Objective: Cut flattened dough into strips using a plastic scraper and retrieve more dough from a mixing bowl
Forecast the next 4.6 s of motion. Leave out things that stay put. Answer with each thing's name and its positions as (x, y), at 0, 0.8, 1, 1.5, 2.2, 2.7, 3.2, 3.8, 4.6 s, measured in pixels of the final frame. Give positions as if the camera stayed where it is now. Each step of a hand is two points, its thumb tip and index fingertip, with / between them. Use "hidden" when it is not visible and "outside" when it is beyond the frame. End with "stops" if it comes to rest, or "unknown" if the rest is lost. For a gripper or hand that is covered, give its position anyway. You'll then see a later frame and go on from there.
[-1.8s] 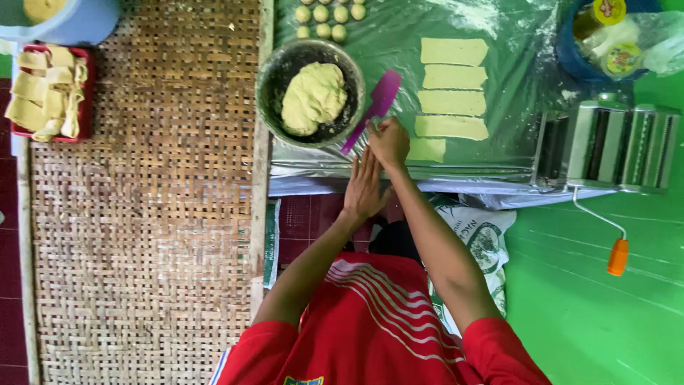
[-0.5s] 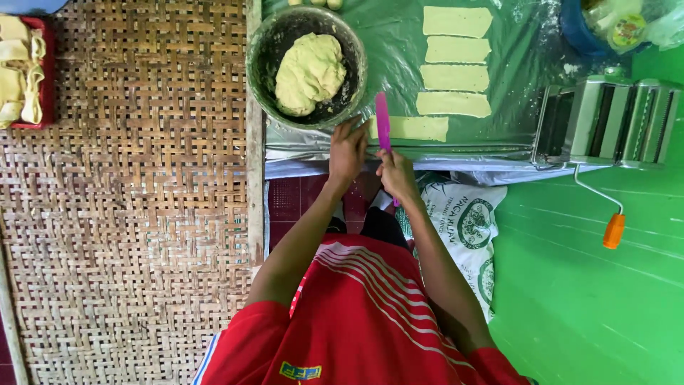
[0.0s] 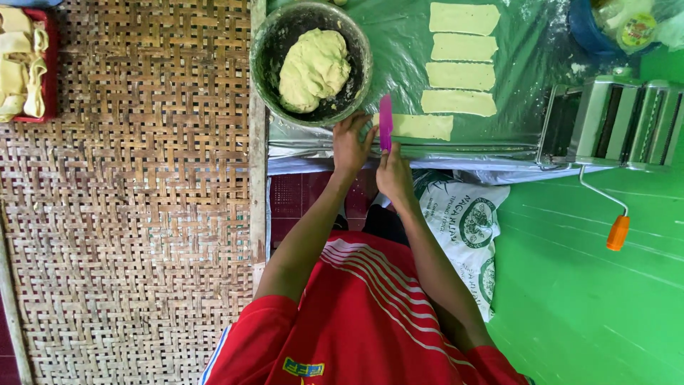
right hand: (384, 153)/(383, 152) (382, 153)/(382, 158) (382, 155)/(381, 158) (382, 156)/(383, 159) (381, 161)/(380, 162) (372, 164)/(376, 166) (378, 151)/(378, 157) (388, 162)/(385, 169) (389, 159)/(389, 164)

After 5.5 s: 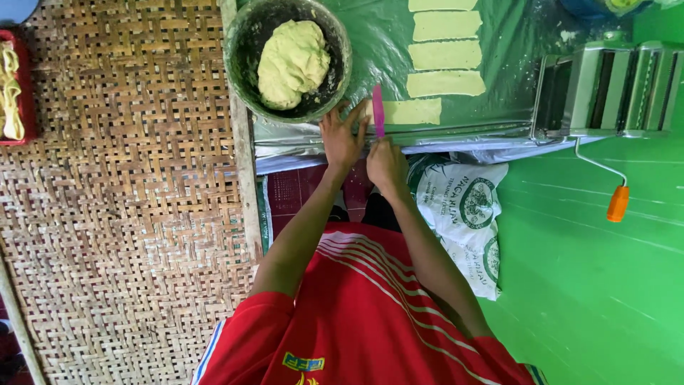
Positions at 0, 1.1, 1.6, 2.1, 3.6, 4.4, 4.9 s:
pink plastic scraper knife: (379, 126) (387, 128) (387, 127) (384, 129) (395, 131) stops
left hand: (368, 116)/(365, 101) (378, 118)/(358, 96) (379, 118)/(360, 95) (375, 119)/(371, 103) (387, 123)/(364, 96) (384, 119)/(382, 104) (384, 119)/(382, 103)
right hand: (375, 144)/(375, 151) (386, 144)/(386, 153) (384, 144)/(385, 149) (382, 147)/(383, 150) (392, 146)/(393, 155) (387, 147)/(388, 152) (384, 150)/(384, 157)

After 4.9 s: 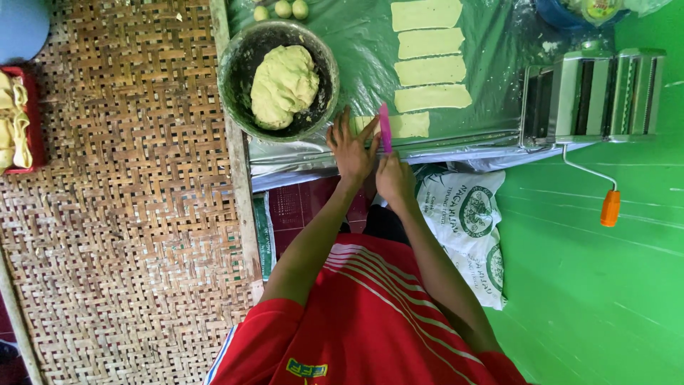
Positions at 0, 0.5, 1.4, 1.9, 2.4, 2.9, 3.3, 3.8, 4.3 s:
pink plastic scraper knife: (386, 142) (386, 135) (392, 165) (394, 144) (391, 143) (392, 143) (395, 136) (397, 144) (407, 168)
left hand: (380, 131)/(377, 116) (378, 131)/(371, 113) (380, 133)/(366, 108) (385, 132)/(368, 110) (387, 131)/(367, 109) (385, 131)/(366, 108) (370, 132)/(366, 109) (347, 168)/(351, 154) (382, 158)/(385, 153)
right hand: (381, 161)/(382, 168) (385, 150)/(387, 157) (390, 181)/(391, 191) (394, 160)/(393, 167) (389, 160)/(391, 165) (390, 162)/(391, 164) (392, 152)/(393, 159) (394, 163)/(393, 167) (406, 183)/(407, 192)

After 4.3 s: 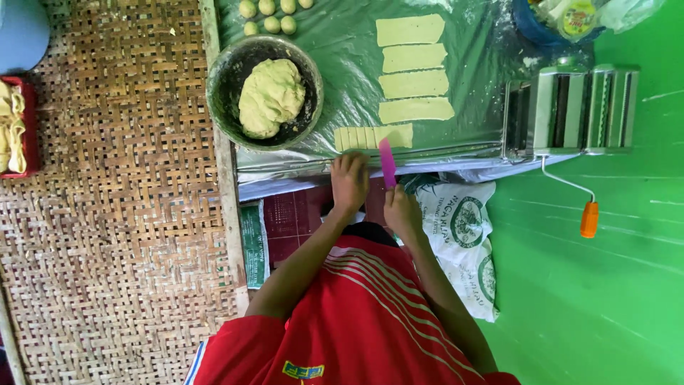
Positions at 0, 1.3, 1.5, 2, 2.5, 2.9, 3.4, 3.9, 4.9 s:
pink plastic scraper knife: (389, 175) (389, 148) (388, 146) (391, 155) (391, 142) (397, 166) (398, 149) (399, 148) (401, 158)
left hand: (365, 166)/(367, 161) (382, 133)/(350, 113) (381, 132)/(350, 113) (366, 129)/(351, 113) (366, 131)/(352, 114) (375, 130)/(350, 113) (391, 136)/(348, 112) stops
right hand: (388, 190)/(389, 199) (387, 167)/(387, 170) (387, 164)/(386, 170) (388, 174)/(388, 179) (390, 160)/(387, 166) (395, 182)/(395, 188) (397, 163)/(395, 171) (400, 165)/(398, 172) (400, 173)/(400, 180)

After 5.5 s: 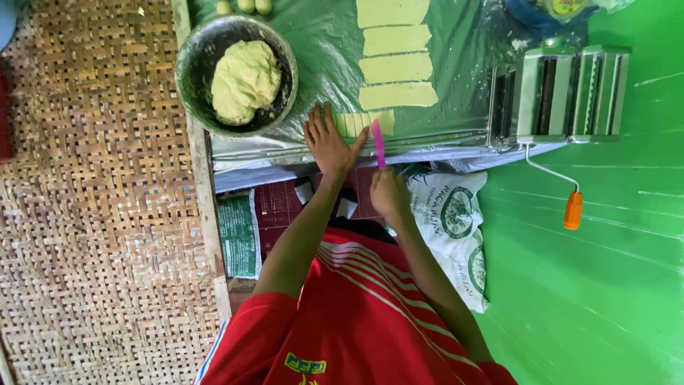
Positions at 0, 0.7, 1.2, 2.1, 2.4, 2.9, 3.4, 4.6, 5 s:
pink plastic scraper knife: (381, 157) (378, 147) (382, 162) (386, 145) (385, 144) (387, 144) (386, 149) (394, 165) (397, 140)
left hand: (369, 128)/(327, 103) (370, 128)/(327, 103) (370, 128)/(327, 103) (378, 127)/(326, 102) (378, 128)/(327, 103) (379, 131)/(328, 104) (377, 129)/(328, 103) (367, 123)/(327, 102) (385, 137)/(389, 124)
right hand: (374, 176)/(376, 184) (375, 165)/(376, 171) (377, 180)/(379, 187) (386, 162)/(385, 166) (384, 163)/(383, 168) (383, 163)/(382, 169) (381, 167)/(382, 172) (393, 182)/(389, 191) (393, 155)/(394, 162)

